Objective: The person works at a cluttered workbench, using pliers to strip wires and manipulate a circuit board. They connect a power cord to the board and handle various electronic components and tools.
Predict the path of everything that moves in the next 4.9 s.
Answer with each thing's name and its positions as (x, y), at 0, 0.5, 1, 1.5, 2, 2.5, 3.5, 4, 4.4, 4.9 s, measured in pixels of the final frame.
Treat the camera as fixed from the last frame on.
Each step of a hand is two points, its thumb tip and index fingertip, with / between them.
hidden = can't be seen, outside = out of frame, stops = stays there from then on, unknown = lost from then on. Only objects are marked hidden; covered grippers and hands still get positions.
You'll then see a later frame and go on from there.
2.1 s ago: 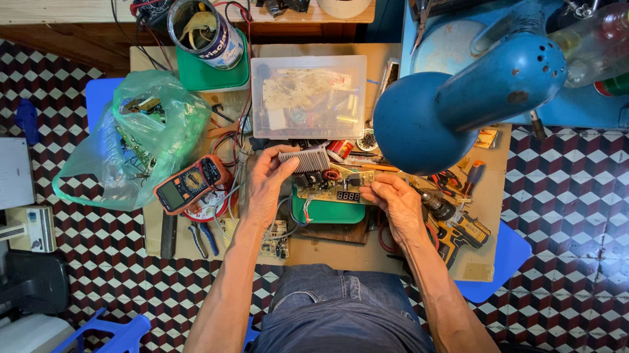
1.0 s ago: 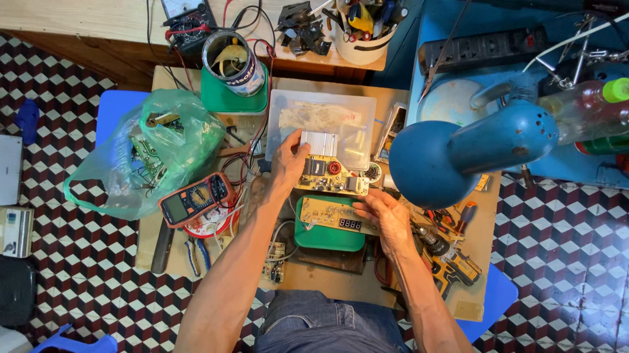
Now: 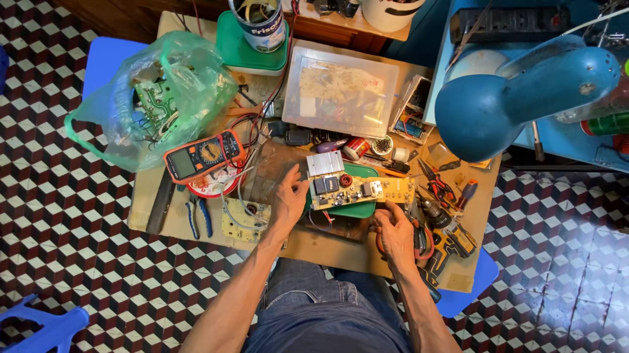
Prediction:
grey power cord: (239, 214) (239, 214) (239, 214) (256, 214) (208, 228) (260, 254) (342, 226) (334, 237) (269, 207) hidden
left hand: (305, 182)/(294, 166) (273, 228)/(277, 222) (275, 223)/(271, 222) (233, 191)/(226, 189) (250, 244)/(255, 235) (319, 212)/(327, 210) (351, 222)/(349, 218) (364, 210)/(364, 207) (340, 149)/(341, 148) (321, 115)/(324, 123)
right hand: (379, 214)/(384, 201) (375, 223)/(376, 210) (352, 231)/(351, 221) (328, 227)/(329, 218) (266, 193)/(262, 194) (310, 229)/(300, 233) (393, 231)/(406, 225) (414, 213)/(410, 209) (378, 107)/(367, 109) outside/(403, 0)

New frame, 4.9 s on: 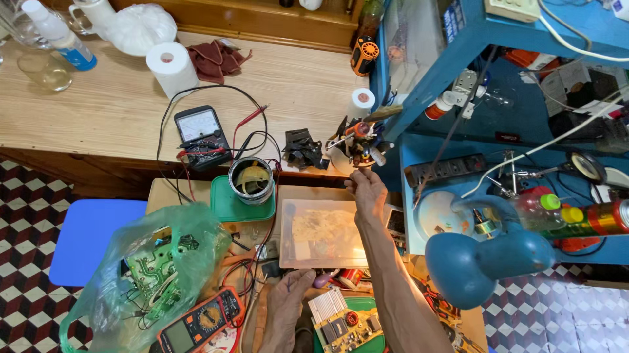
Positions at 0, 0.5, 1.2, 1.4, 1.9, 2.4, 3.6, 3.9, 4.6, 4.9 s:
left hand: (310, 273)/(311, 276) (304, 277)/(307, 281) (294, 267)/(296, 275) (297, 270)/(298, 277) (299, 282)/(302, 283) (300, 283)/(302, 290) (295, 291)/(296, 302) (295, 293)/(295, 304) (293, 298)/(294, 308) (294, 297)/(293, 308)
right hand: (357, 172)/(357, 169) (359, 167)/(355, 174) (351, 143)/(366, 125) (347, 140)/(351, 128) (404, 169)/(394, 169) (393, 176)/(389, 176) (340, 160)/(336, 153) (356, 176)/(351, 177) (354, 168)/(348, 170) (346, 162)/(340, 161)

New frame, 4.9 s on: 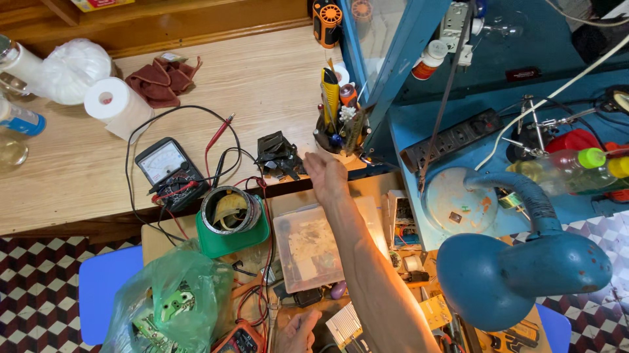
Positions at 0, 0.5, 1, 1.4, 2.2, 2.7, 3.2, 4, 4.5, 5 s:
narrow tan display circuit board: (435, 311) (435, 311) (435, 311) (435, 311) (435, 311) (411, 346) stops
white tub full of tools: (336, 140) (331, 140) (333, 131) (327, 156) stops
left hand: (314, 312)/(317, 322) (318, 308)/(319, 310) (314, 305)/(318, 303) (318, 317)/(324, 314) outside outside outside outside outside outside
right hand: (327, 154)/(320, 154) (350, 165)/(360, 144) (316, 163)/(334, 146) (348, 290)/(358, 262) (441, 330)/(436, 315) outside/(425, 346) outside/(435, 350) outside outside/(462, 345) (455, 342)/(453, 336)

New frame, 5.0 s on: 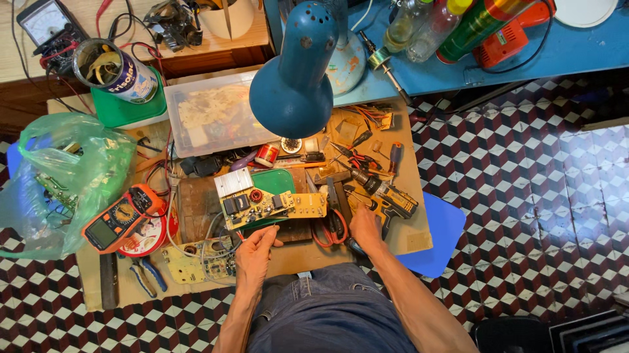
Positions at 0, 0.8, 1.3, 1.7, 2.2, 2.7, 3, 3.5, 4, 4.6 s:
grey power cord: (208, 250) (209, 246) (207, 248) (205, 249) (201, 248) (203, 246) (205, 240) stops
yellow-handled wire stripper pliers: hidden hidden (367, 194) (367, 193) (368, 212) (304, 198) (299, 195) (298, 195) (295, 194) (303, 195)
left hand: (273, 231)/(279, 229) (273, 239)/(278, 234) (275, 236)/(278, 228) (273, 227)/(277, 221) (272, 209)/(277, 205) (273, 187)/(274, 185) (273, 186)/(274, 184) (274, 185)/(276, 184) stops
right hand: (358, 215)/(359, 212) (358, 200)/(361, 186) (361, 205)/(366, 201) (365, 204)/(372, 200) (353, 225)/(342, 212) (307, 213)/(311, 193) (306, 210)/(307, 183) (301, 209)/(304, 181) (301, 206)/(303, 190) (312, 206)/(310, 197)

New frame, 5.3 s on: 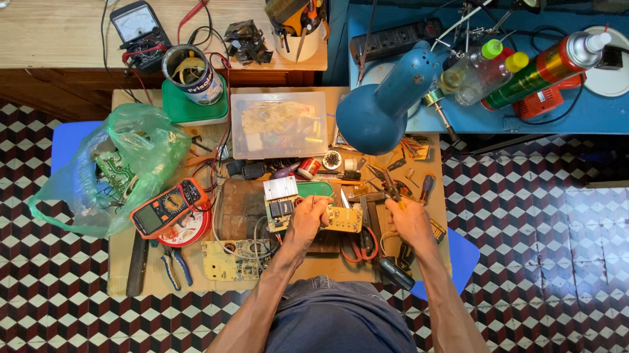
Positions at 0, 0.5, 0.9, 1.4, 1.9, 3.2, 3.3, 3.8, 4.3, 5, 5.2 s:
yellow-handled wire stripper pliers: (390, 188) (350, 195) (355, 192) (346, 211) (335, 211) (340, 212) (341, 212) (345, 209) (346, 208) (382, 208) (371, 206)
left hand: (323, 201)/(331, 204) (327, 211)/(332, 204) (333, 211)/(334, 210) (314, 194)/(317, 193) (315, 196)/(318, 194) (319, 196)/(322, 194) (321, 197)/(323, 195) (328, 197)/(331, 197) (327, 198)/(333, 197) (318, 211)/(325, 210) (323, 211)/(328, 210)
right hand: (388, 202)/(389, 212) (331, 207)/(335, 199) (338, 205)/(339, 202) (340, 214)/(349, 213) (329, 218)/(341, 214) (341, 221)/(348, 216) (342, 220)/(349, 218) (341, 215)/(345, 220) (341, 214)/(342, 221) (374, 215)/(371, 224) (364, 220)/(358, 226)

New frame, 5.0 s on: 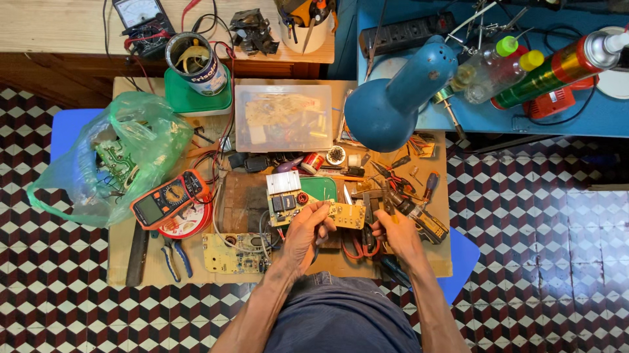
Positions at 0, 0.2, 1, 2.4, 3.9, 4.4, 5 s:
yellow-handled wire stripper pliers: (387, 204) (377, 202) (379, 182) (347, 215) (352, 214) (356, 212) (399, 205)
left hand: (324, 206)/(330, 205) (329, 206)/(334, 205) (333, 206)/(341, 213) (325, 204)/(325, 202) (332, 201)/(333, 200) (336, 202)/(338, 199) (323, 211)/(325, 203)
right hand: (379, 211)/(376, 220) (369, 216)/(362, 222) (354, 197)/(357, 191) (338, 223)/(352, 217) (347, 222)/(360, 218) (362, 224)/(359, 217) (402, 208)/(403, 211)

